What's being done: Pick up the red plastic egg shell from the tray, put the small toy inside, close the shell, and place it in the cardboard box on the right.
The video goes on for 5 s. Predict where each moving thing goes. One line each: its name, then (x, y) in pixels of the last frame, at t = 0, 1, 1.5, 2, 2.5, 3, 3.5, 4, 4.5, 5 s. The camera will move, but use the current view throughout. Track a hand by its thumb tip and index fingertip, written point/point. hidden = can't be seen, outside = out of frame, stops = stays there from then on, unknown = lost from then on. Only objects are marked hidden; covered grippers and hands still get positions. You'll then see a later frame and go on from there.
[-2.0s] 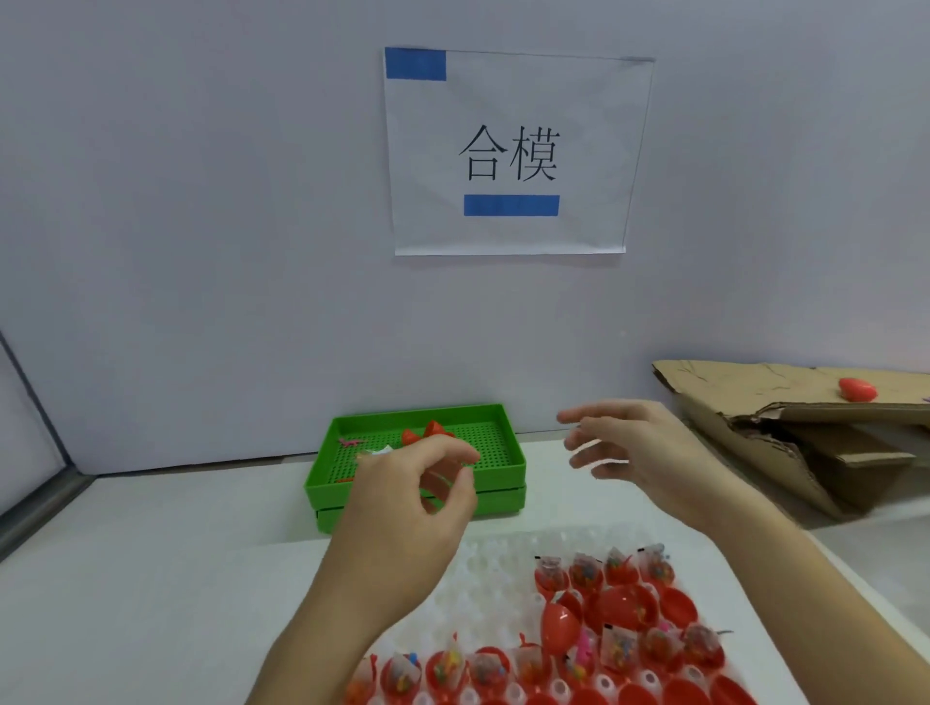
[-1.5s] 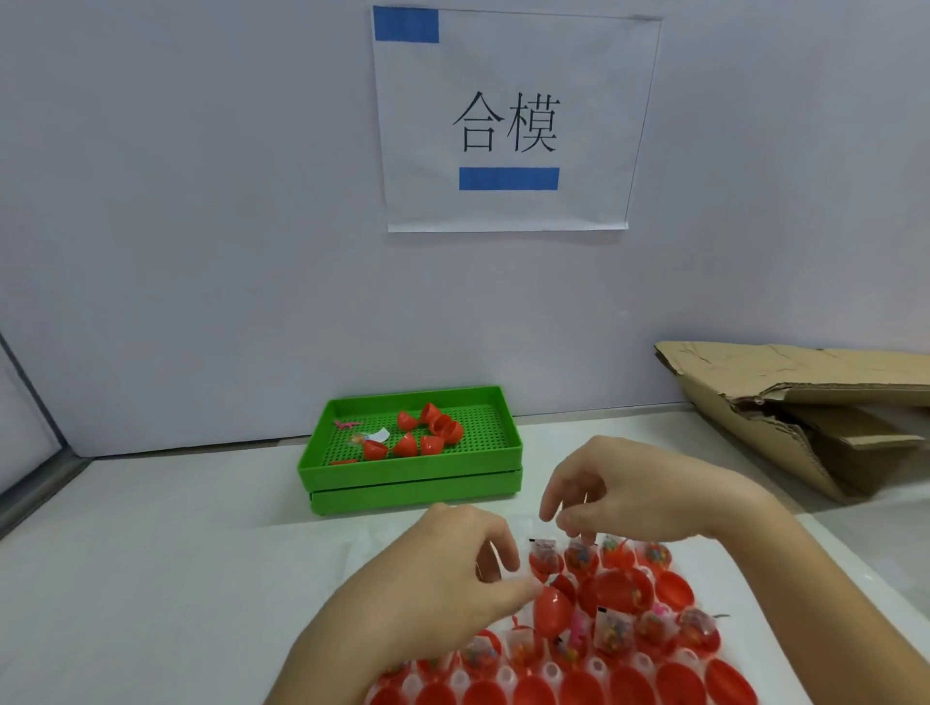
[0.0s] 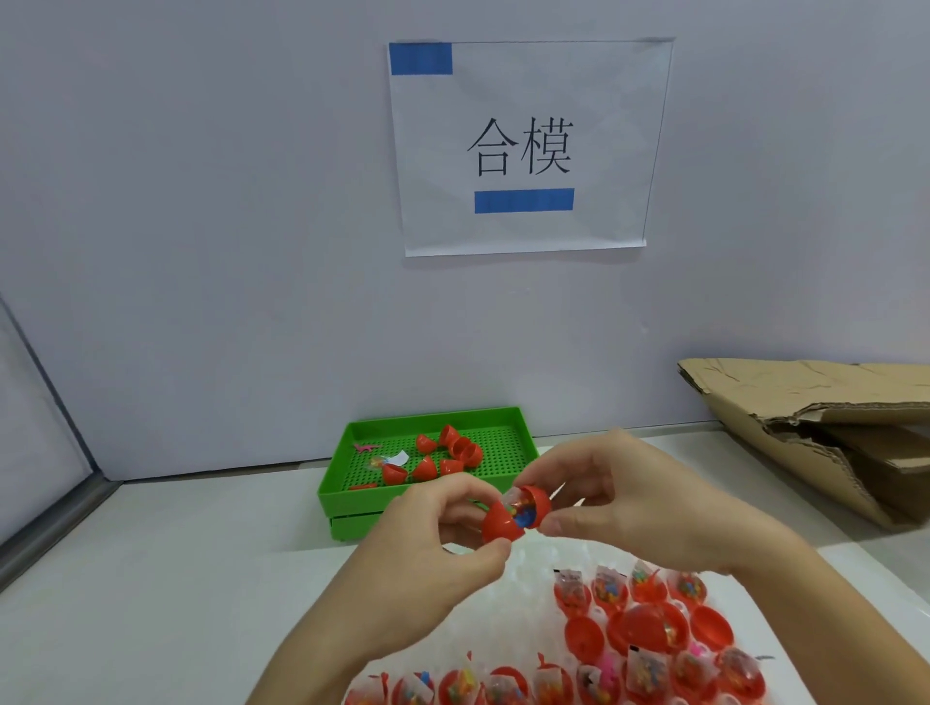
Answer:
red plastic egg shell: (516, 515) (519, 451) (539, 465) (544, 483) (541, 479) (546, 482) (546, 462) (546, 473) (555, 475) (547, 473)
left hand: (514, 541)/(519, 513) (511, 477)/(513, 455) (540, 494)/(538, 466) (556, 505)/(548, 472) (544, 503)/(546, 475) (553, 505)/(555, 473) (537, 486)/(543, 458) (545, 501)/(555, 465) (549, 506)/(562, 469) (545, 495)/(559, 463)
right hand: (532, 520)/(509, 491) (541, 464)/(527, 429) (535, 468)/(527, 468) (553, 454)/(542, 474) (550, 451)/(519, 459) (542, 478)/(527, 488) (555, 467)/(542, 452) (541, 487)/(541, 489) (535, 477)/(518, 464) (531, 473)/(519, 479)

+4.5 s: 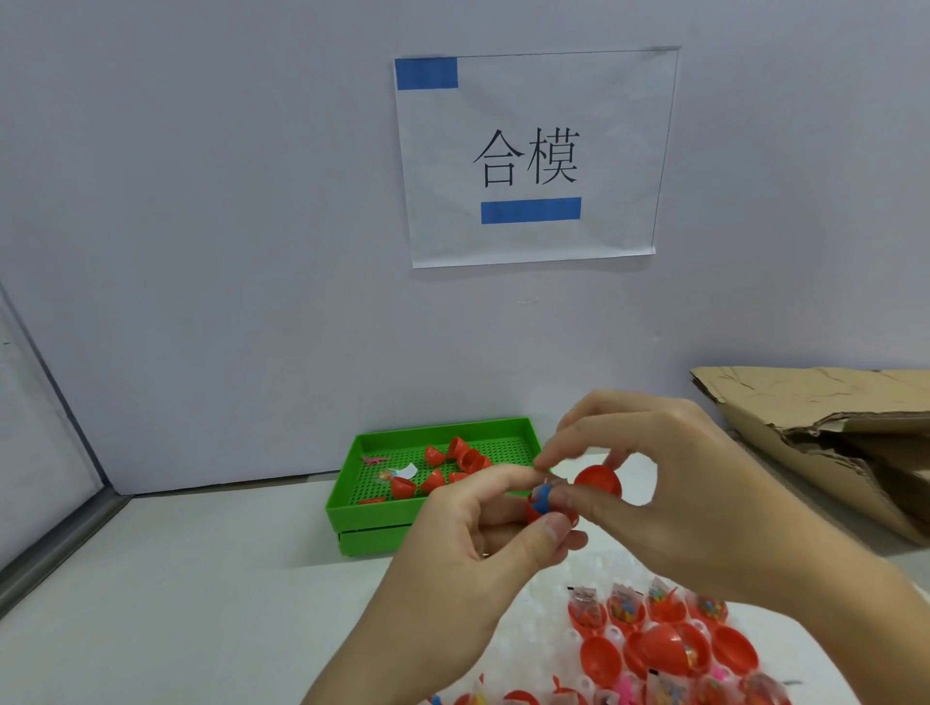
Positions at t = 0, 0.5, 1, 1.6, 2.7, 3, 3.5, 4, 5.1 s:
red plastic egg shell: (568, 493) (562, 491) (557, 485) (554, 472) (532, 484) (531, 476) (527, 475) stops
left hand: (562, 523)/(574, 484) (558, 512)/(571, 477) (559, 512)/(564, 469) (551, 500)/(549, 449) (578, 531)/(554, 459) (557, 513)/(547, 447) (545, 507)/(548, 441) (543, 503)/(538, 436) (520, 482)/(558, 452)
right hand: (547, 492)/(529, 479) (542, 489)/(530, 495) (549, 477)/(529, 480) (591, 475)/(558, 428) (553, 499)/(522, 456) (552, 490)/(526, 450) (547, 493)/(524, 454) (542, 486)/(530, 449) (534, 494)/(521, 467)

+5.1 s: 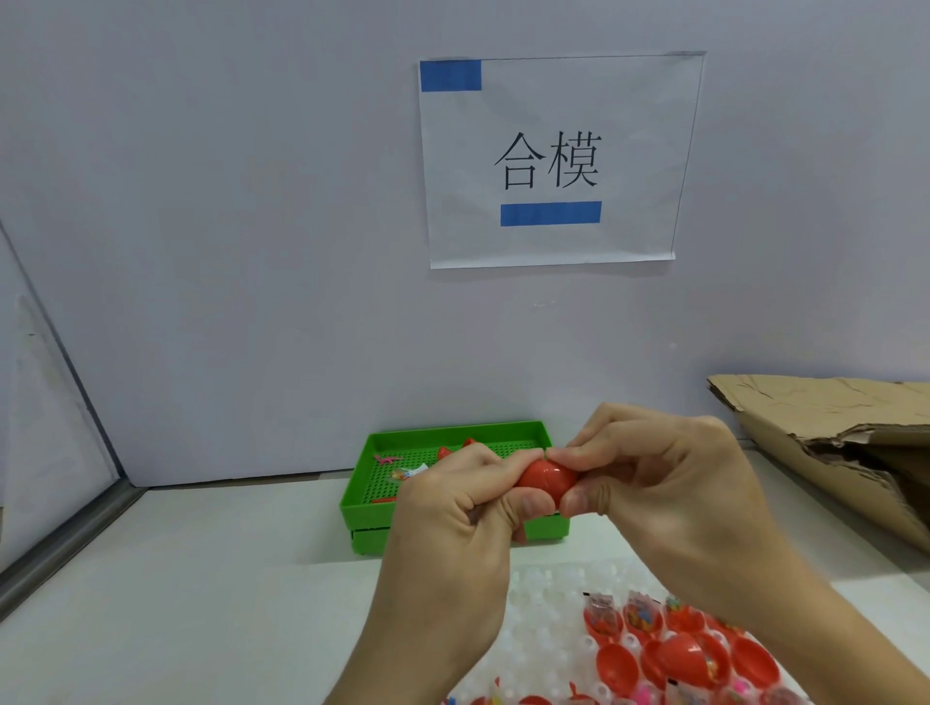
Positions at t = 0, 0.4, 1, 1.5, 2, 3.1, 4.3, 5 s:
red plastic egg shell: (548, 480) (543, 486) (512, 466) (525, 435) (542, 439) (553, 437) (543, 459) (537, 445)
left hand: (543, 485)/(587, 455) (535, 474)/(563, 479) (533, 474)/(529, 442) (555, 451)/(542, 399) (563, 462)/(560, 422) (591, 460)/(572, 399) (540, 479)/(567, 478) (580, 454)/(582, 444)
right hand: (556, 497)/(547, 469) (541, 499)/(532, 472) (520, 489)/(525, 459) (550, 434)/(542, 407) (560, 442)/(545, 424) (599, 411)/(551, 429) (552, 451)/(536, 459) (569, 432)/(534, 441)

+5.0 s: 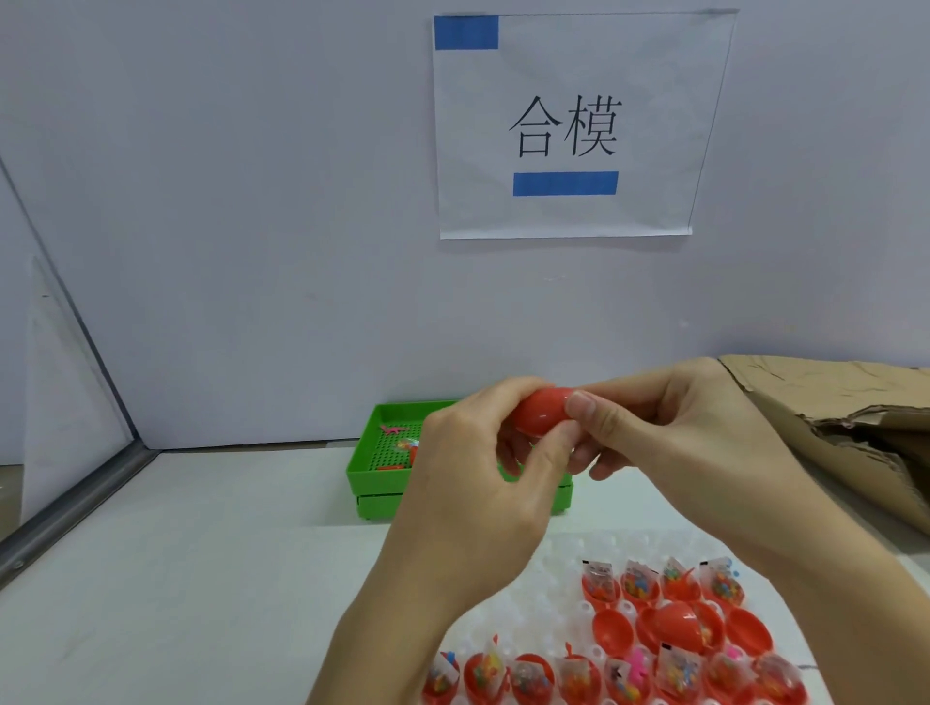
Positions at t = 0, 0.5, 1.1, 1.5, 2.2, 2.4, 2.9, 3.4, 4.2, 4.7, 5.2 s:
red plastic egg shell: (542, 411) (548, 415) (563, 428) (561, 408) (571, 406) (567, 399) (556, 391) (566, 409) (556, 380) (528, 412) (562, 393)
left hand: (585, 421)/(588, 412) (571, 436)/(563, 391) (571, 455)/(595, 420) (590, 441)/(582, 401) (590, 437)/(570, 404) (589, 425)/(571, 397) (594, 433)/(556, 404) (539, 454)/(567, 372) (572, 422)/(548, 353) (555, 432)/(546, 357) (580, 427)/(556, 348)
right hand: (575, 398)/(539, 407) (587, 413)/(535, 397) (593, 430)/(568, 429) (595, 409)/(560, 412) (566, 406)/(548, 407) (567, 397)/(544, 395) (544, 427)/(543, 373) (563, 428)/(545, 369) (573, 391)/(531, 398) (523, 404)/(514, 404) (574, 383)/(526, 411)

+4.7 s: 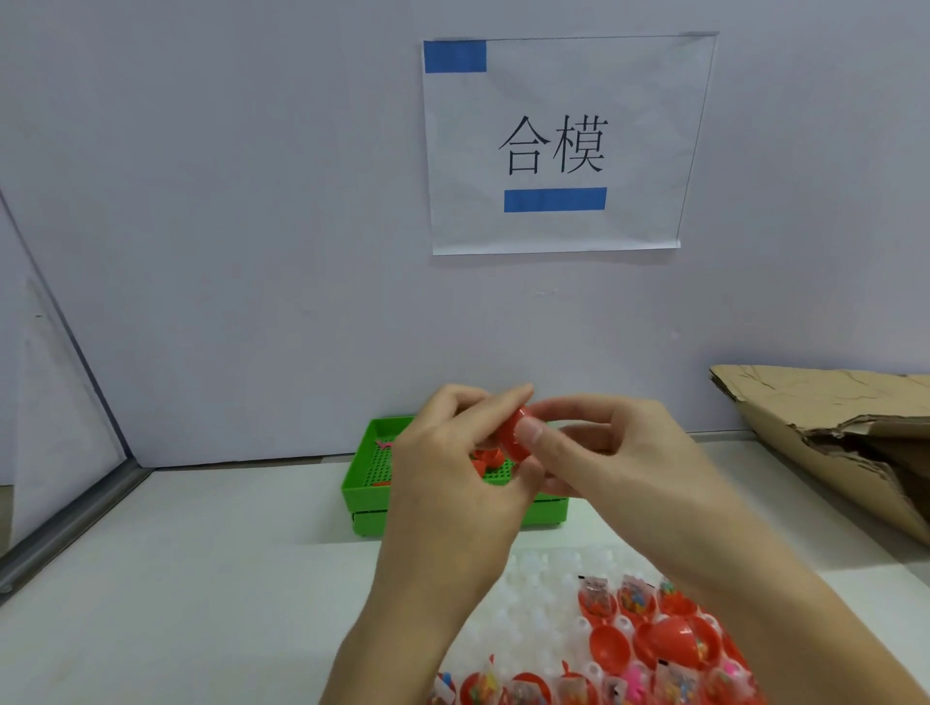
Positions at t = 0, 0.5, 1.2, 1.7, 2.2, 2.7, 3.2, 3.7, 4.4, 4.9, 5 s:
red plastic egg shell: (516, 435) (549, 416) (499, 417) (506, 435) (526, 427) (574, 428) (524, 436) (718, 359) (875, 403) hidden hidden
left hand: (547, 448)/(537, 374) (571, 444)/(546, 365) (523, 445)/(500, 382) (521, 455)/(513, 387) (569, 431)/(569, 390) (592, 447)/(585, 399) (563, 451)/(520, 436) (592, 465)/(530, 386) (537, 436)/(529, 435) (550, 505)/(547, 525) (557, 514)/(555, 534)
right hand: (514, 421)/(506, 421) (565, 399)/(518, 427) (578, 394)/(547, 393) (521, 431)/(502, 418) (520, 443)/(507, 413) (578, 392)/(530, 448) (503, 424)/(517, 446) (710, 356)/(695, 353) (671, 399)/(648, 400) (621, 525)/(612, 543) (621, 535)/(615, 553)

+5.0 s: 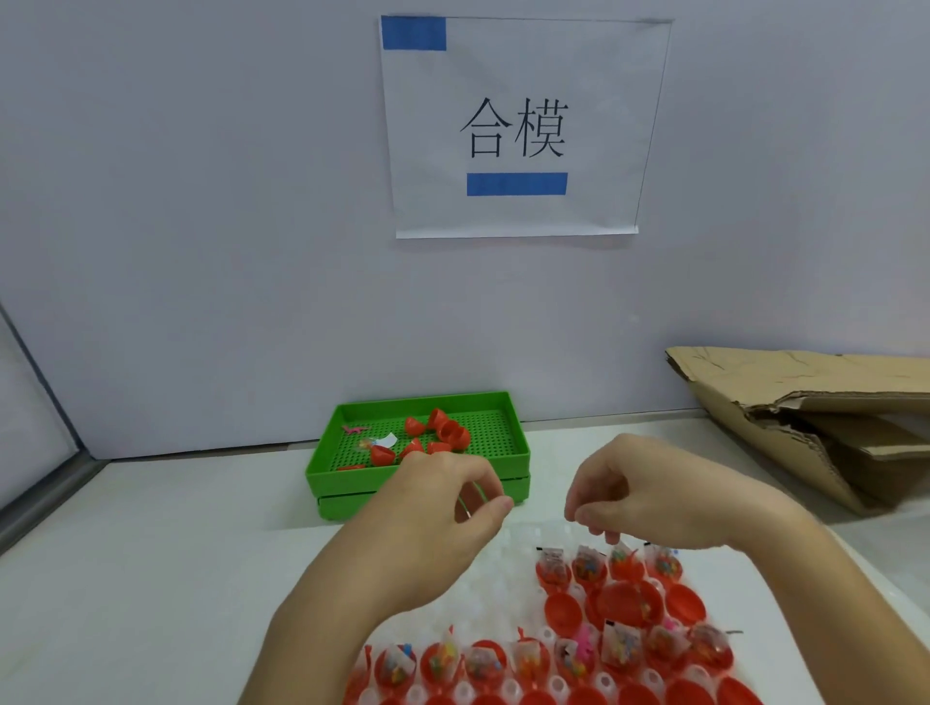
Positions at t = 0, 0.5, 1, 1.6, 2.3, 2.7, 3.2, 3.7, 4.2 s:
red plastic egg shell: (558, 592) (558, 592) (558, 590) (545, 538) (532, 475) (542, 473) (549, 472) (548, 453) (539, 445)
left hand: (512, 490)/(510, 509) (522, 511)/(518, 520) (526, 515)/(522, 517) (512, 557)/(522, 503) (528, 489)/(519, 455) (553, 487)/(522, 459) (560, 492)/(527, 464) (551, 465)/(540, 438) (549, 438)/(540, 427)
right hand: (574, 509)/(568, 525) (548, 571)/(531, 530) (558, 599)/(519, 554) (538, 552)/(498, 460) (549, 436)/(521, 414) (517, 452)/(500, 438) (534, 449)/(509, 440) (537, 430)/(522, 396) (528, 427)/(522, 381)

